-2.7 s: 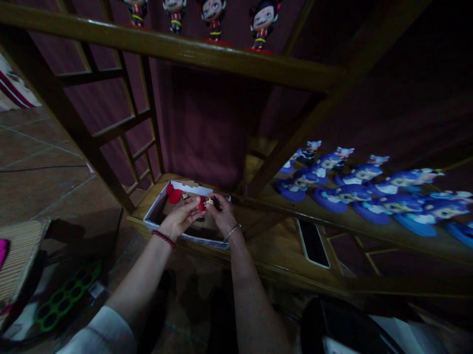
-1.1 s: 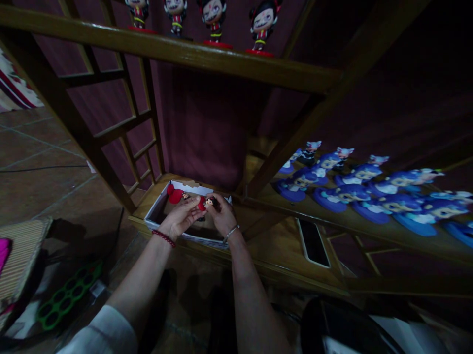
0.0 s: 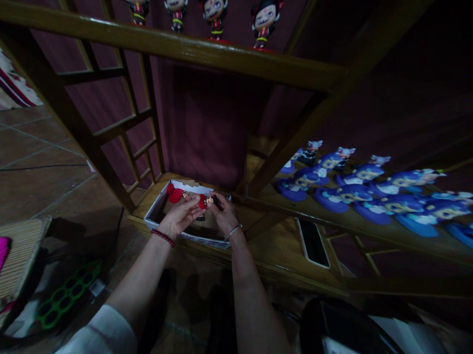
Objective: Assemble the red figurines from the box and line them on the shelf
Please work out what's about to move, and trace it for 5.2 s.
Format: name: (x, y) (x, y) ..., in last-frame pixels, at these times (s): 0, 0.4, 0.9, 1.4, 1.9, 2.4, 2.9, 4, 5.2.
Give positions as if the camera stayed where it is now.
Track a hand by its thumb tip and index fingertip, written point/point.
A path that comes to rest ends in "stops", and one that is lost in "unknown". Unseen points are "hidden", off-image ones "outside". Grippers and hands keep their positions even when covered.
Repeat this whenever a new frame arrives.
left hand: (201, 198)/(199, 198) (199, 197)/(199, 197) (200, 199)/(202, 197) (200, 200)/(201, 198) (201, 202)/(203, 197) (202, 203)/(202, 196) (202, 203)/(203, 197) (200, 203)/(202, 198) (197, 209)/(197, 201)
right hand: (209, 203)/(208, 193) (208, 203)/(209, 194) (208, 203)/(209, 197) (207, 204)/(207, 199) (207, 205)/(207, 199) (207, 205)/(207, 199) (207, 204)/(206, 198) (207, 203)/(207, 195) (201, 214)/(207, 194)

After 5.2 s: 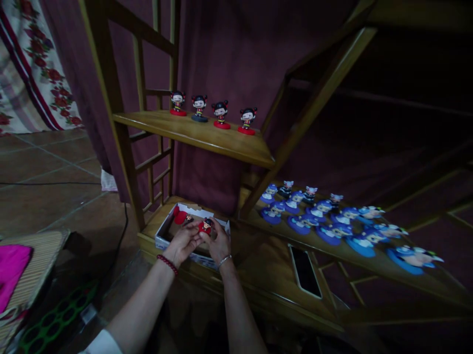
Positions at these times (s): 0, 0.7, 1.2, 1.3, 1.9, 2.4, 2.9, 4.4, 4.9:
small orange-clad figurine: (207, 225) (198, 253) (186, 267) (185, 273) (168, 268) (120, 210) (88, 107) (150, 86) (162, 98)
round red base: (204, 229) (196, 258) (186, 275) (184, 281) (169, 279) (123, 228) (89, 133) (155, 97) (167, 107)
left hand: (201, 229)/(201, 222) (193, 258)/(194, 246) (187, 270)/(184, 254) (186, 271)/(183, 254) (176, 262)/(176, 243) (139, 223)/(143, 203) (110, 151)/(112, 137) (138, 112)/(155, 103) (154, 109)/(159, 106)
right hand: (203, 233)/(209, 217) (197, 259)/(200, 237) (188, 273)/(192, 246) (185, 277)/(190, 248) (175, 268)/(183, 230) (146, 229)/(155, 183) (130, 159)/(140, 122) (162, 119)/(164, 102) (164, 118)/(164, 108)

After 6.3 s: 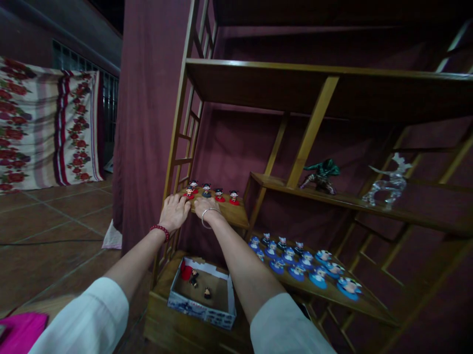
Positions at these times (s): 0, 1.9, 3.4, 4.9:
left hand: (189, 203)/(188, 202) (190, 209)/(190, 201) (190, 210)/(189, 202) (221, 206)/(223, 204)

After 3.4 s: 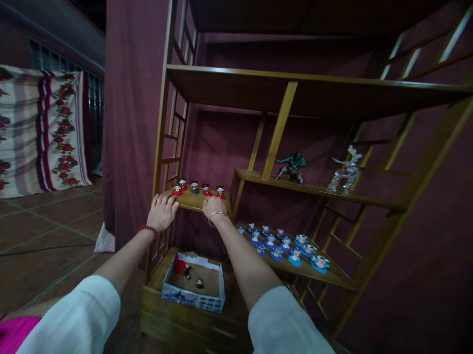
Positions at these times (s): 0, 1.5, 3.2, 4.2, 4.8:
left hand: (178, 204)/(177, 197) (207, 200)/(210, 199) (205, 198)/(204, 199) (200, 235)/(199, 216) (192, 279)/(195, 276)
right hand: (206, 201)/(207, 203) (206, 191)/(204, 183) (209, 188)/(209, 181) (201, 232)/(195, 218) (198, 279)/(192, 275)

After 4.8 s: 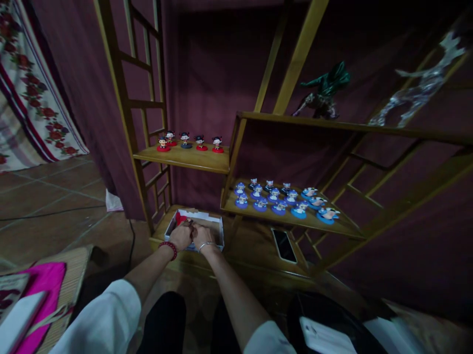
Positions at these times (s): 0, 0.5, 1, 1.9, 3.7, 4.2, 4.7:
left hand: (191, 233)/(195, 231) (194, 240)/(191, 245) (187, 237)/(190, 238) (189, 229)/(191, 226) unknown
right hand: (197, 233)/(192, 230) (199, 239)/(196, 242) (200, 238)/(197, 239) (206, 234)/(202, 230) (204, 230)/(203, 225) stops

